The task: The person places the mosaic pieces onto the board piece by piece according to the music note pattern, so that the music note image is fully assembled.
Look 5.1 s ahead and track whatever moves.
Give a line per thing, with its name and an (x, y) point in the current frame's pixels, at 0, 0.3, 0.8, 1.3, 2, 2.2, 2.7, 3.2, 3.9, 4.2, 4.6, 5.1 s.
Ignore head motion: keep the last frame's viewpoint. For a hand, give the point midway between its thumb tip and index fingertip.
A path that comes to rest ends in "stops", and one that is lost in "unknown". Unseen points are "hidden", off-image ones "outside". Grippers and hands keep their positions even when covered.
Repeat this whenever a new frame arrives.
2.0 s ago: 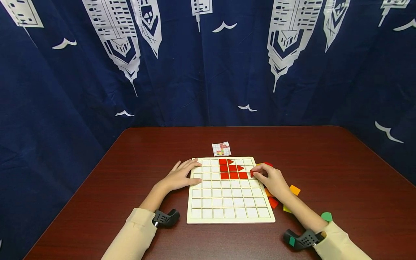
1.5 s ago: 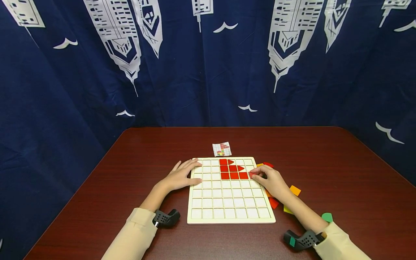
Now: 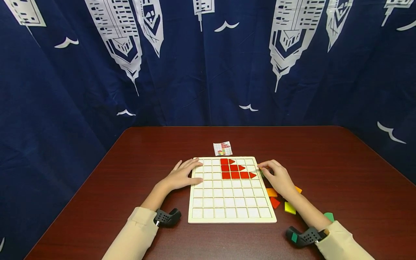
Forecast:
orange square mosaic tile: (261, 166) (261, 166) (261, 166) (261, 166) (261, 166) (262, 166) (263, 165) (264, 166) (252, 166) (243, 171) (234, 177) (228, 181)
right hand: (264, 168) (269, 165) (269, 165) (268, 164) (267, 166) (266, 166) (268, 166) (268, 166) (256, 167) (248, 171) (238, 177) (233, 180)

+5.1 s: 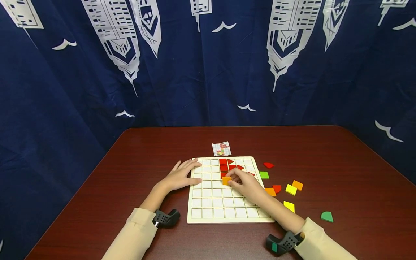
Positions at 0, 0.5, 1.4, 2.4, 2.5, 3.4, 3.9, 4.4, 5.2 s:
right hand: (232, 180) (231, 181) (229, 184) (236, 188) (239, 188) (265, 176) (266, 174) (268, 176) (258, 174)

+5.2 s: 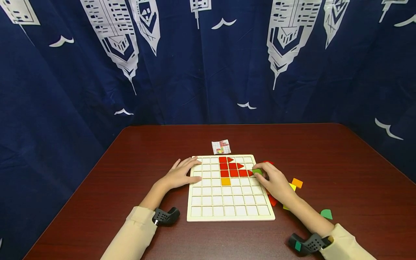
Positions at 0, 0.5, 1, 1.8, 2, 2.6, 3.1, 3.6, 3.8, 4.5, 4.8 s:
light green square mosaic tile: (257, 172) (240, 177) (231, 182) (226, 188) stops
right hand: (258, 172) (243, 179) (233, 184) (228, 187) (227, 186) (227, 190) (230, 190) (249, 191) (257, 190) (265, 188) (264, 189)

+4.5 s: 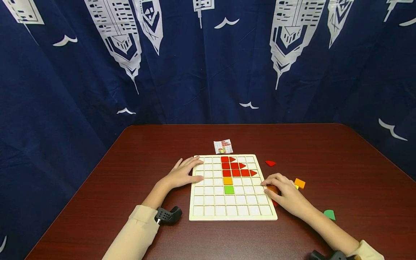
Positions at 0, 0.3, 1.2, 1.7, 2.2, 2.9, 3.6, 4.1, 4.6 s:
orange square mosaic tile: (272, 189) (272, 189) (272, 189) (273, 187) (267, 179) (230, 196) stops
right hand: (267, 188) (266, 189) (274, 189) (274, 188) (268, 181) (235, 195) (234, 198) (235, 201) (242, 202)

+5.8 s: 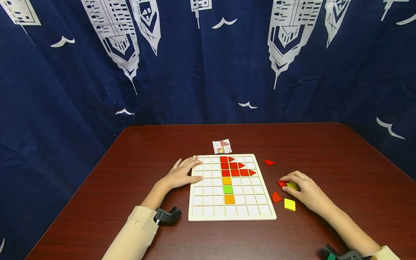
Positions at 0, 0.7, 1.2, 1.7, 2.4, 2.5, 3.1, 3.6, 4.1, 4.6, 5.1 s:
red quarter-circle mosaic tile: (281, 183) (277, 185) (277, 185) (275, 183) (250, 190) (246, 192) (232, 206) (231, 210) stops
right hand: (286, 185) (284, 185) (278, 186) (277, 185) (252, 191) (248, 194) (236, 206) stops

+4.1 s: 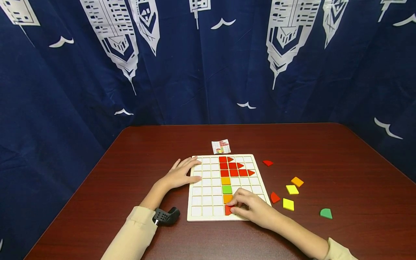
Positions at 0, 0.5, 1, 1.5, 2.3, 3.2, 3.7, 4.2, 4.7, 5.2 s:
yellow square mosaic tile: (288, 204) (288, 204) (288, 204) (288, 204) (288, 204) (288, 204) (288, 204) (289, 201) (285, 196) (271, 187)
right hand: (233, 209) (233, 209) (233, 207) (238, 204) (271, 195) (293, 190) (291, 207) (292, 204) (286, 196) (276, 188)

